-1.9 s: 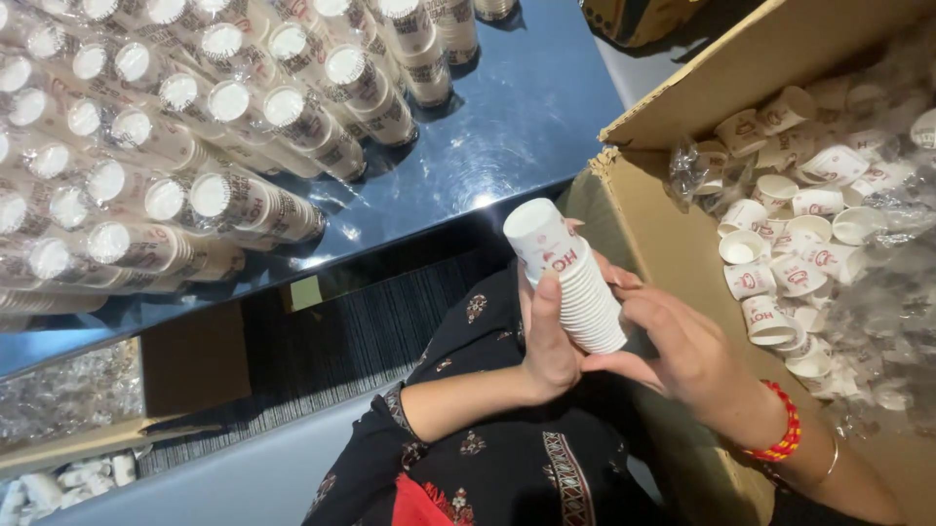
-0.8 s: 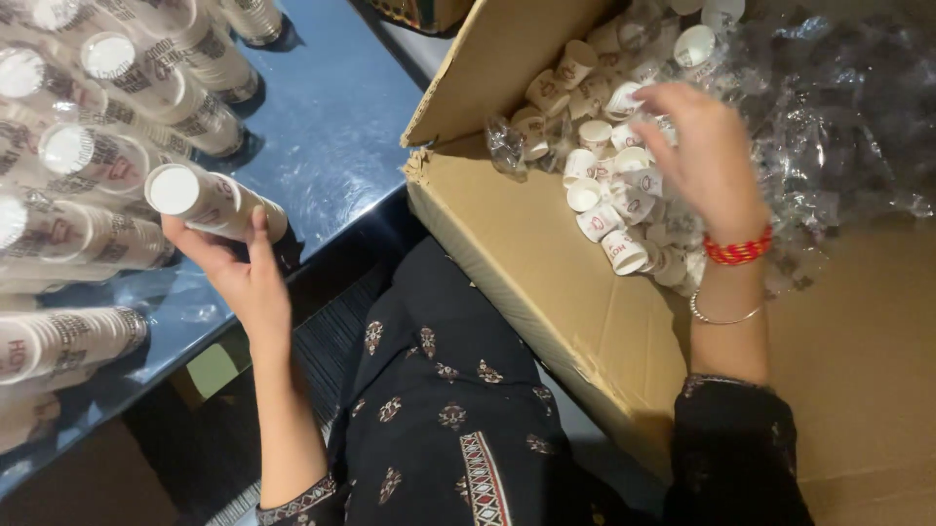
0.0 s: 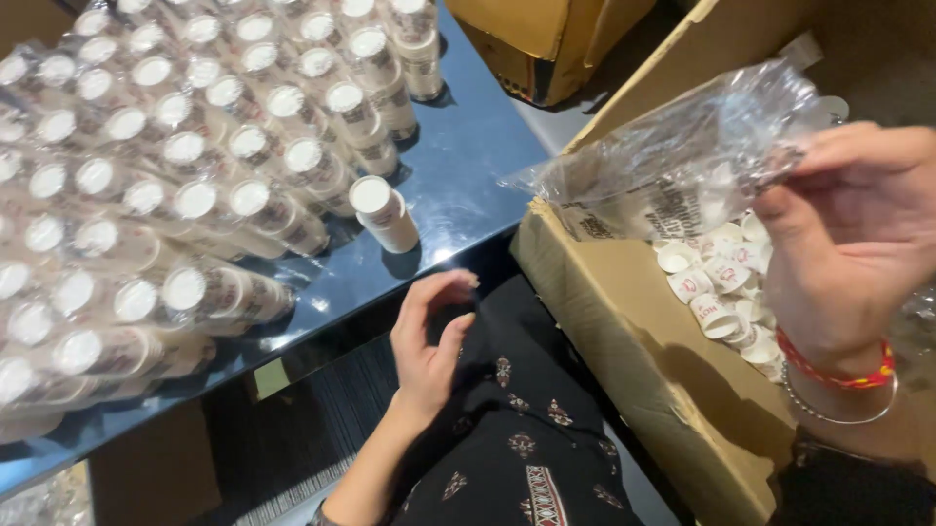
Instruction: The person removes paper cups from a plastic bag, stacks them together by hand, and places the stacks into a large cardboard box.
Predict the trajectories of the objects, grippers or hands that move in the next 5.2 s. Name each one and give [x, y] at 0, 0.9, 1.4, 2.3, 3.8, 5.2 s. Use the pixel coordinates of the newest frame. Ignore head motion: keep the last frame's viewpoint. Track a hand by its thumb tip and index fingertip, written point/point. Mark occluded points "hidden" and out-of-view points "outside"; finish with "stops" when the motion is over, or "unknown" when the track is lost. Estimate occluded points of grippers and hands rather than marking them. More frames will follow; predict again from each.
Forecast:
tall stack of paper cups: [385, 213] [385, 213] [385, 213] [385, 213] [385, 213] [427, 210]
clear plastic sleeve: [665, 158] [477, 340] [452, 370] [468, 329] [456, 117] [442, 190]
left hand: [470, 313]/[456, 273] [330, 299]/[325, 284] [422, 303]/[420, 303] [396, 259]/[392, 236] [371, 199]/[374, 198] [402, 233]/[389, 207]
right hand: [760, 183]/[790, 161] [255, 240]/[249, 209] [443, 309]/[449, 312] [442, 231]/[452, 242] [410, 171]/[412, 174] [457, 218]/[457, 210]

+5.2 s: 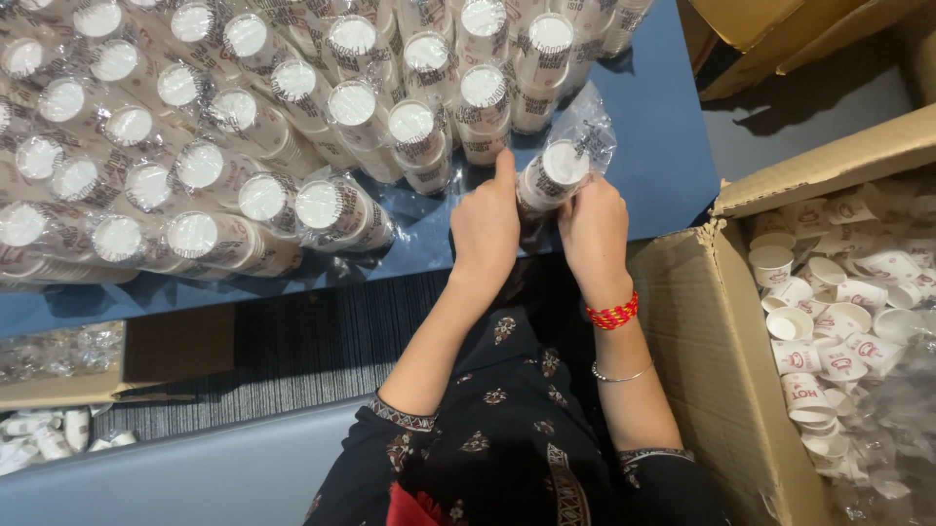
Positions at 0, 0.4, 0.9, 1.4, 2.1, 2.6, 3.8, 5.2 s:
tall stack of paper cups: [551, 178] [575, 333] [579, 313] [562, 291] [570, 336] [506, 310] [436, 187] [391, 160]
clear plastic sleeve: [565, 158] [574, 347] [627, 299] [598, 274] [576, 337] [497, 309] [435, 184] [391, 156]
left hand: [503, 190]/[500, 157] [589, 255]/[593, 240] [612, 351]/[638, 266] [577, 312]/[564, 257] [581, 349]/[573, 313] [566, 352]/[615, 290] [520, 357]/[475, 328] [381, 199]/[371, 193]
right hand: [569, 194]/[573, 186] [640, 264]/[613, 243] [584, 331]/[581, 318] [651, 329]/[684, 333] [572, 346]/[577, 321] [551, 351]/[547, 335] [430, 226]/[460, 184] [430, 252]/[434, 206]

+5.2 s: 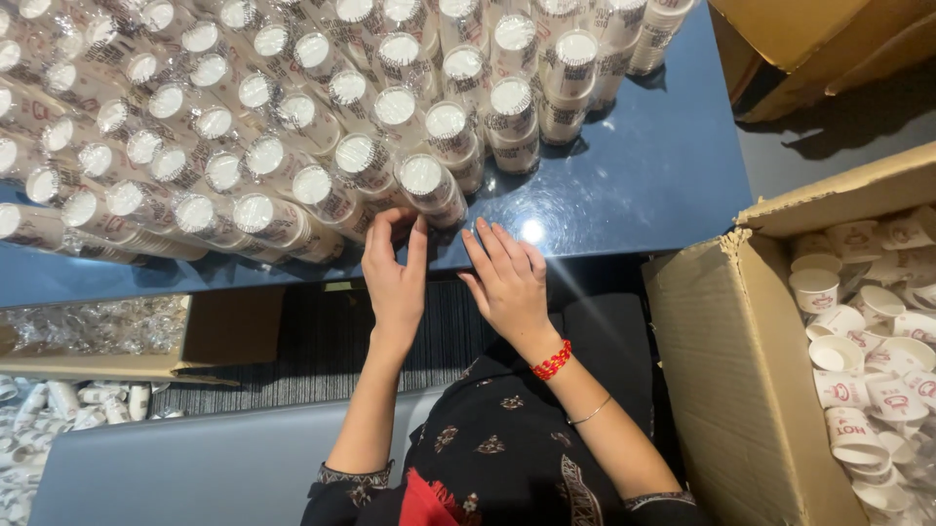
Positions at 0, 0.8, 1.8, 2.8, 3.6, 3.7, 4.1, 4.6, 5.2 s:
tall stack of paper cups: [431, 190] [392, 169] [392, 169] hidden hidden hidden hidden hidden hidden
clear plastic sleeve: [431, 187] [392, 168] [392, 168] hidden hidden hidden hidden hidden hidden
left hand: [420, 222]/[410, 217] [406, 256]/[391, 236] [455, 213]/[437, 183] [467, 209]/[465, 231] [457, 188]/[451, 200] [457, 194]/[450, 205] [466, 216]/[455, 228] [477, 192]/[475, 202] [484, 227]/[496, 243]
right hand: [462, 273]/[468, 231] [420, 293]/[411, 227] [544, 413]/[544, 371] [646, 421]/[654, 405] [880, 319]/[919, 310] unknown

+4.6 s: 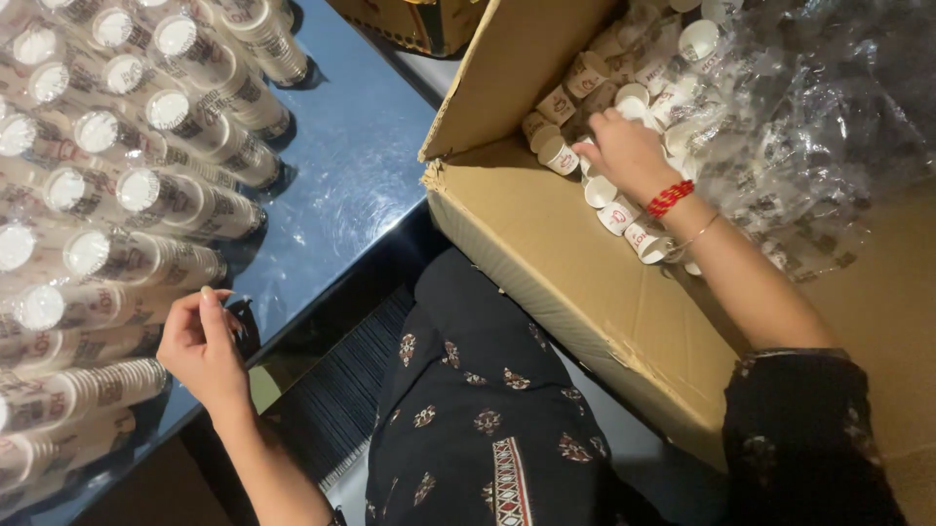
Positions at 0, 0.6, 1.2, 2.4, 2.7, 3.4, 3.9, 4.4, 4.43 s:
short stack of paper cups: hidden [642, 89] [578, 140] [462, 320] [459, 327] [459, 324] [463, 345] [456, 333] [454, 334]
white printed paper cup: hidden hidden hidden [582, 136] [621, 131] [592, 147] [467, 344] [471, 329] [469, 330]
white printed paper cup: hidden hidden hidden hidden hidden hidden [529, 189] [551, 176] [550, 175]
left hand: [209, 290]/[224, 297] [218, 319]/[252, 320] [432, 361]/[434, 360] [434, 333]/[449, 334] [435, 336]/[451, 329] [435, 340]/[443, 332] [460, 358]/[465, 356] [442, 346]/[454, 342] [441, 347]/[453, 343]
right hand: [578, 150]/[599, 131] [633, 96]/[651, 27] [571, 161]/[608, 90] [580, 150]/[587, 107] [593, 142]/[616, 101] [582, 169]/[588, 130] [486, 374]/[460, 333] [553, 184]/[564, 148] [555, 182]/[567, 146]

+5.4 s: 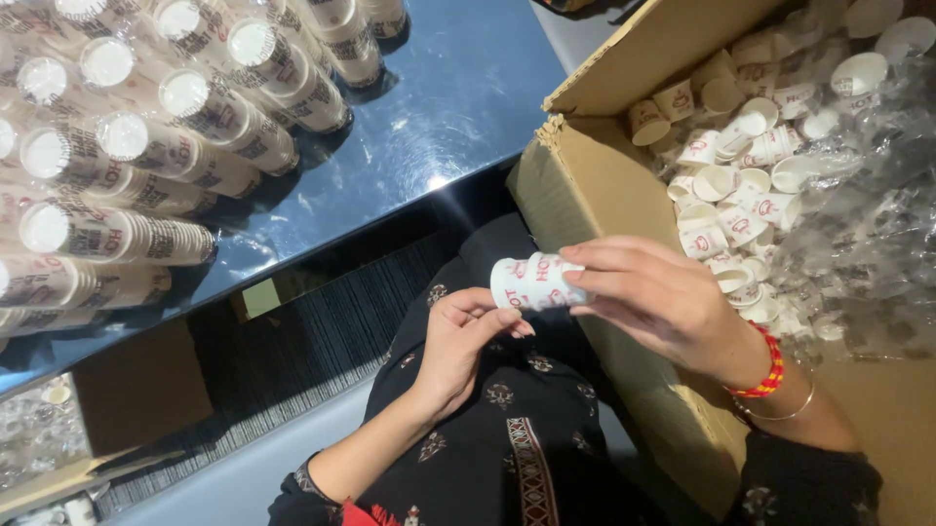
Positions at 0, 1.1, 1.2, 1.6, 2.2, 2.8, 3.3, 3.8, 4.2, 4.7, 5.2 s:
white printed paper cup: [556, 281] [527, 271] [525, 271] hidden hidden hidden hidden hidden hidden hidden hidden
white printed paper cup: hidden [672, 123] [658, 159] [541, 293] [529, 270] hidden hidden hidden hidden hidden hidden
white printed paper cup: hidden hidden hidden hidden [711, 135] [576, 270] [539, 273] [538, 274] [546, 273] [541, 272] hidden
white printed paper cup: hidden hidden hidden hidden hidden hidden [717, 132] [709, 136] [747, 110] [742, 123] [551, 284]
left hand: [508, 311]/[515, 308] [506, 303]/[514, 294] [506, 302]/[514, 295] [506, 312]/[514, 302] [492, 289]/[507, 281] [508, 298]/[521, 287] [496, 290]/[513, 277] [497, 293]/[514, 283] [503, 289]/[520, 279] [497, 290]/[516, 276] [505, 296]/[523, 284]
right hand: [578, 317]/[572, 272] [654, 143]/[685, 113] [650, 175]/[683, 126] [603, 264]/[591, 190] [695, 149]/[726, 118] [584, 300]/[604, 262] [698, 146]/[723, 103] [699, 142]/[733, 119] [744, 124]/[771, 79] [730, 155]/[769, 111] [606, 225]/[600, 172]

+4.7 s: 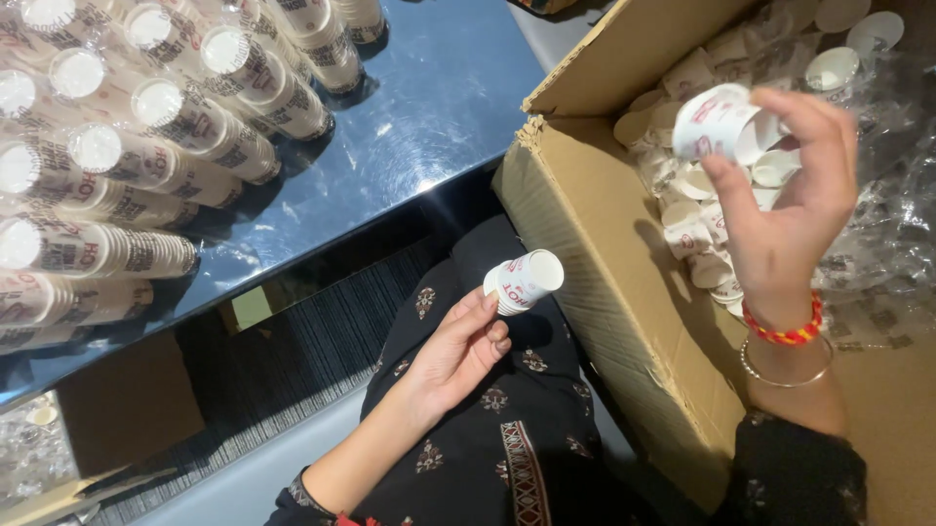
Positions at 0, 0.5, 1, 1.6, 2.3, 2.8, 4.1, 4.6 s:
short stack of paper cups: [510, 288] [515, 296] [521, 297] [522, 299] [548, 303] [512, 293] [523, 300] [520, 298]
white printed paper cup: [721, 126] [541, 290] [546, 286] [544, 289] [577, 298] hidden hidden hidden
white printed paper cup: hidden [620, 116] [620, 116] [641, 157] [611, 226] [564, 289] [559, 289] [556, 287]
white printed paper cup: hidden hidden hidden hidden hidden hidden [747, 114] [735, 89]
left hand: [488, 298]/[506, 282] [495, 304]/[514, 291] [499, 302]/[512, 296] [499, 304]/[514, 296] [522, 313]/[529, 307] [500, 305]/[510, 299] [498, 307]/[518, 290] [497, 304]/[517, 287]
right hand: [711, 157]/[746, 113] [592, 231]/[584, 178] [626, 157]/[645, 142] [631, 156]/[643, 133] [631, 216]/[645, 207] [562, 315]/[578, 283] [767, 116]/[770, 85] [754, 102]/[759, 69]

